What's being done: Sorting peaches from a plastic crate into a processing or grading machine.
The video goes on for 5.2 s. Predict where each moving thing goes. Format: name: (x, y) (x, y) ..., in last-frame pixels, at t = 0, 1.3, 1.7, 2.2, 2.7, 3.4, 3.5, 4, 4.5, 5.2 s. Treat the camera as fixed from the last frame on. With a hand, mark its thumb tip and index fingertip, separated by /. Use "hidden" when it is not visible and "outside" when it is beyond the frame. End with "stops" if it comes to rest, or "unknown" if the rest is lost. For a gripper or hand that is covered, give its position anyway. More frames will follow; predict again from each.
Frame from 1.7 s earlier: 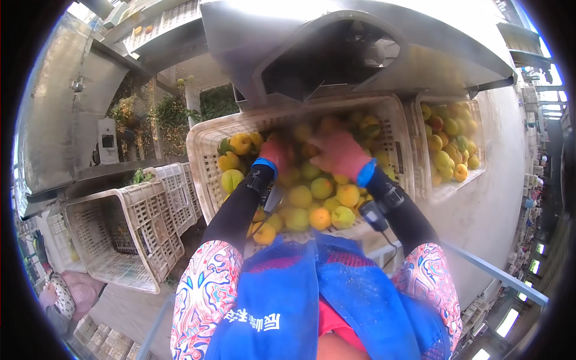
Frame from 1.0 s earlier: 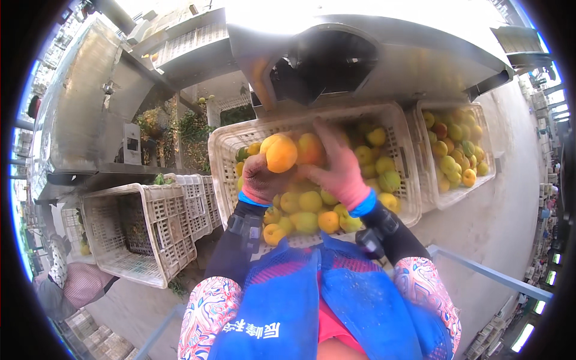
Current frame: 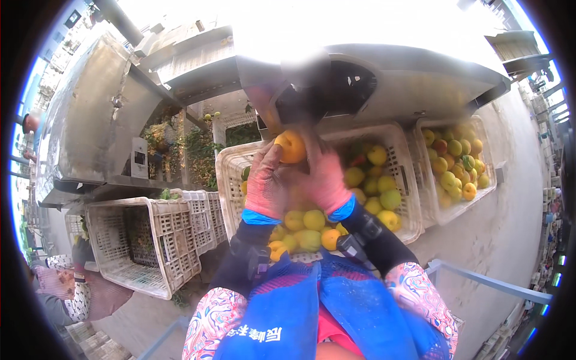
yellow peach: hidden (284, 159) (264, 170) (268, 165) (267, 145) (280, 153) (277, 155) (300, 128) (300, 121) hidden
orange peach: hidden (302, 171) (276, 193) (277, 199) (279, 184) (289, 190) (284, 192) (303, 176) (306, 175) (301, 141)
yellow-green peach: hidden hidden (316, 192) (298, 166) (303, 150) hidden hidden hidden hidden hidden
left hand: (276, 150)/(281, 138) (264, 163)/(295, 150) (247, 172)/(280, 168) (244, 169)/(282, 154) (236, 145)/(283, 137) (253, 152)/(297, 150) (253, 152)/(295, 151) (309, 166)/(302, 144) (306, 156)/(307, 143) (300, 145)/(302, 132)
right hand: (286, 163)/(298, 127) (334, 180)/(334, 163) (314, 204)/(317, 181) (300, 195)/(317, 142) (298, 167)/(319, 115) (294, 96)/(317, 74) (290, 124)/(306, 93) (308, 135)/(310, 117) (303, 126)/(310, 100) (295, 158)/(315, 115)

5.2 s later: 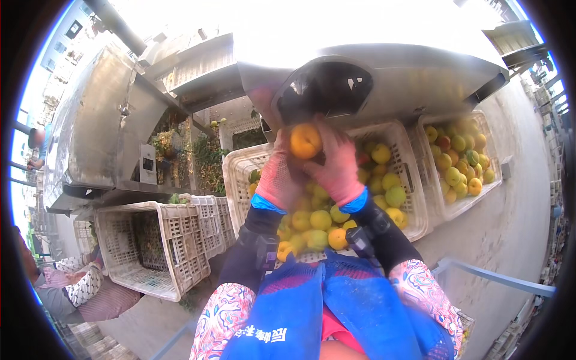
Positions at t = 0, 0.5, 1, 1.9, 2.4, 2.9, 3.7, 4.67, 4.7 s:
creased yellow peach: hidden hidden hidden (276, 156) (282, 154) (306, 120) hidden hidden hidden
golden yellow peach: hidden hidden hidden hidden hidden hidden (292, 190) (277, 152) (281, 152)
left hand: (304, 145)/(306, 133) (293, 168)/(295, 167) (333, 232)/(324, 213) (249, 163)/(278, 141) (263, 157)/(290, 142) (313, 217)/(312, 199) (277, 185)/(305, 177) (260, 154)/(287, 146) (263, 154)/(291, 146)
right hand: (299, 158)/(317, 115) (327, 96)/(332, 80) (325, 200)/(326, 189) (303, 152)/(318, 110) (289, 141)/(307, 106) (301, 130)/(315, 96) (320, 191)/(318, 173) (288, 137)/(306, 105) (285, 148)/(301, 116)

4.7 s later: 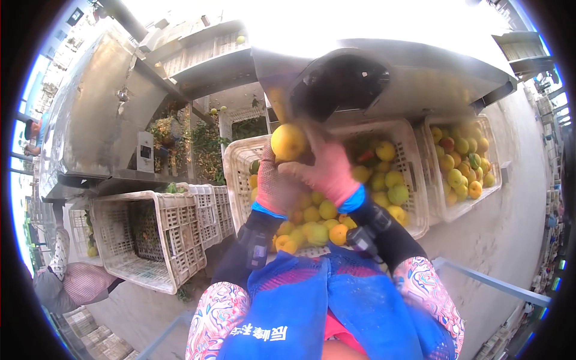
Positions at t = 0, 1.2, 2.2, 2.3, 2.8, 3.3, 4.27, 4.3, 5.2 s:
blushed yellow peach: hidden hidden (284, 151) (287, 147) (294, 145) (316, 119) hidden hidden hidden
yellow peach: hidden hidden hidden hidden hidden hidden (335, 155) (336, 156) (321, 110)
yellow-orange peach: hidden hidden hidden hidden hidden hidden (305, 186) (300, 181) (295, 155)
large yellow-green peach: hidden hidden hidden hidden hidden hidden (309, 212) (308, 207) (306, 200)
left hand: (271, 143)/(299, 137) (333, 190)/(326, 176) (254, 137)/(292, 131) (257, 133)/(294, 129) (265, 139)/(296, 134) (300, 157)/(312, 155) (306, 200)/(316, 186) (291, 186)/(313, 179) (267, 155)/(309, 147)
right hand: (294, 139)/(312, 106) (351, 175)/(351, 158) (311, 174)/(324, 123) (312, 167)/(326, 119) (309, 100)/(323, 86) (300, 131)/(327, 93) (334, 163)/(337, 151) (335, 162)/(336, 151) (307, 121)/(331, 84)

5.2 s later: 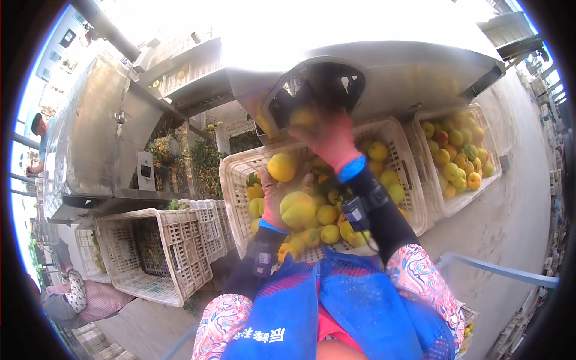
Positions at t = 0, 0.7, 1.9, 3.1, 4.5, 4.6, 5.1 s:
yellow-orange peach: (283, 166) (294, 183) hidden (278, 117) (303, 119) (302, 118) hidden
large yellow-green peach: (298, 209) (303, 212) (296, 167) (308, 175) (290, 177) (291, 176) (290, 155)
left hand: (256, 169)/(297, 157) (269, 184)/(307, 177) (276, 157)/(300, 150) (318, 187)/(314, 168) (271, 177)/(290, 165) (271, 177)/(290, 166) (268, 150)/(297, 143)
right hand: (291, 132)/(311, 94) (292, 123)/(307, 93) (289, 122)/(303, 93) (281, 126)/(280, 111) (296, 133)/(311, 109) (299, 131)/(312, 109) (286, 164)/(293, 123)

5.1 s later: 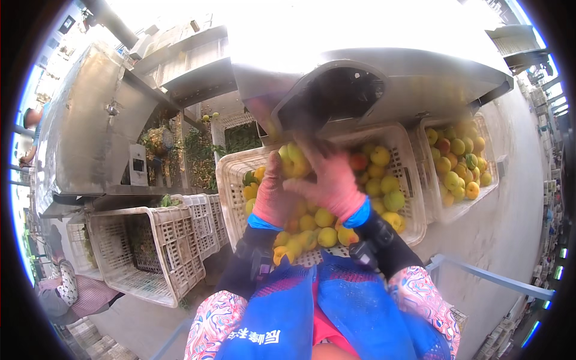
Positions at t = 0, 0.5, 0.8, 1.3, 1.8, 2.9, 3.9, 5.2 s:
yellow-green peach: hidden hidden hidden (302, 197) (283, 228) (284, 170) (307, 163) hidden
left hand: (271, 153)/(301, 146) (317, 201)/(314, 191) (334, 212)/(320, 197) (313, 203)/(304, 194) (282, 218)/(285, 217) (260, 176)/(284, 155) (280, 150)/(312, 145) (319, 181)/(325, 159)
right hand: (290, 169)/(300, 126) (294, 104)/(312, 79) (336, 168)/(335, 156) (342, 183)/(336, 178) (333, 207)/(324, 193) (306, 154)/(325, 113) (296, 182)/(318, 135) (326, 196)/(340, 157)

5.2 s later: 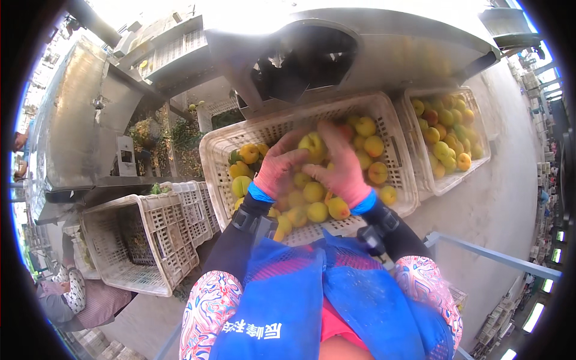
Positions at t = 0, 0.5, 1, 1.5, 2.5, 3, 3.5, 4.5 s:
left hand: (301, 150)/(307, 129) (294, 160)/(292, 149) (303, 190)/(298, 178) (293, 146)/(286, 126) (301, 166)/(293, 158) (301, 169)/(300, 153) (286, 150)/(304, 144) (282, 162)/(278, 152)
right hand: (309, 165)/(321, 125) (279, 91)/(287, 65) (309, 181)/(305, 165) (287, 155)/(299, 116) (324, 154)/(320, 142) (323, 157)/(316, 140) (300, 169)/(304, 130) (318, 151)/(313, 143)

